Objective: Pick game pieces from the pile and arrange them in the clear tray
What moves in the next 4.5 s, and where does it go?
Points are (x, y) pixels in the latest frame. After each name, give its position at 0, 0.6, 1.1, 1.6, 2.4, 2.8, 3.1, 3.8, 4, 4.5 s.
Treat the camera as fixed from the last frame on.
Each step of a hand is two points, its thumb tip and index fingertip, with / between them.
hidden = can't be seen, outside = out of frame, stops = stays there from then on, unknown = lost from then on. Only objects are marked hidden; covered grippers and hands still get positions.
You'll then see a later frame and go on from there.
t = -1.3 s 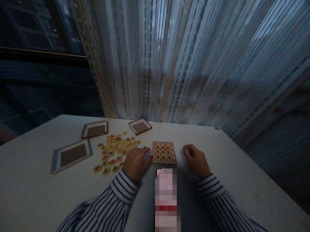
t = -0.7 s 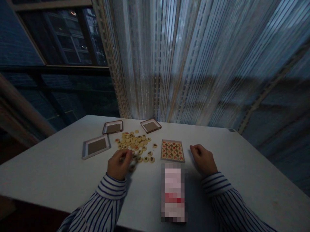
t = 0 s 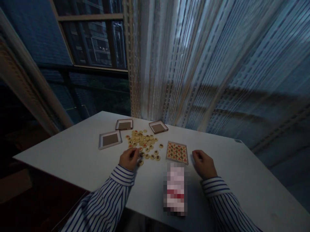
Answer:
left hand: (138, 150)/(139, 151) (140, 159)/(140, 156) (140, 164)/(141, 158) (141, 165)/(142, 158) (140, 164)/(142, 158) (141, 165)/(142, 157) (141, 165)/(142, 154) (142, 165)/(143, 159) (143, 165)/(141, 159) (146, 165)/(145, 160)
right hand: (193, 153)/(192, 154) (182, 156)/(181, 154) (163, 154)/(161, 154) (160, 159)/(158, 160) (162, 162)/(159, 163) (163, 161)/(160, 162) (163, 161)/(160, 162) (164, 160)/(162, 161) (164, 160)/(162, 161) (167, 158)/(165, 160)

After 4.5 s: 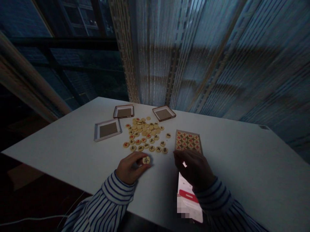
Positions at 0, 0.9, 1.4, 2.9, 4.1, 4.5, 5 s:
round wooden chess piece with dark character: (146, 160) (171, 150) (180, 139) (191, 146) (192, 151) stops
left hand: (150, 164)/(148, 157) (176, 155)/(177, 146) (183, 144)/(184, 135) (191, 144)/(193, 140) (186, 141)/(186, 139) stops
right hand: (177, 156)/(175, 157) (191, 150)/(187, 153) (205, 144)/(200, 144) (194, 148)/(195, 141) (202, 148)/(203, 143) (204, 151)/(203, 145) (202, 154)/(199, 148)

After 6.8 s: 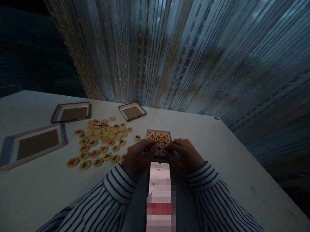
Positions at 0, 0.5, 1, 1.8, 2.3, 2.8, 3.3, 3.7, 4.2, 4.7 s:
left hand: (154, 146)/(157, 144) (155, 146)/(157, 144) (155, 146)/(158, 144) (156, 148)/(157, 147) (153, 163)/(157, 162) (136, 171)/(140, 173) (117, 170)/(121, 172) (113, 161)/(115, 159) (112, 163)/(116, 156) (113, 162)/(117, 155)
right hand: (170, 155)/(167, 151) (171, 154)/(167, 151) (171, 153)/(167, 151) (181, 144)/(175, 145) (179, 144)/(173, 144) (174, 147)/(170, 146) (164, 153)/(160, 153) (149, 153)/(146, 154) (148, 159)/(143, 160) (148, 160)/(143, 161)

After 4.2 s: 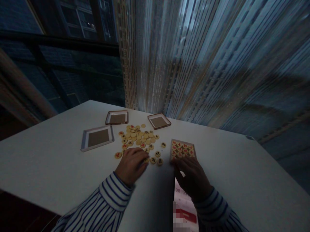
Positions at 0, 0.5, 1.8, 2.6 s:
round wooden chess piece with dark character: hidden hidden (144, 153) (158, 154)
left hand: (146, 162)/(149, 157) (146, 161)/(149, 157) (146, 157)/(145, 148) (162, 159)/(158, 149)
right hand: (176, 165)/(172, 165) (176, 165)/(172, 166) (180, 164)/(176, 165) (185, 162)/(181, 164)

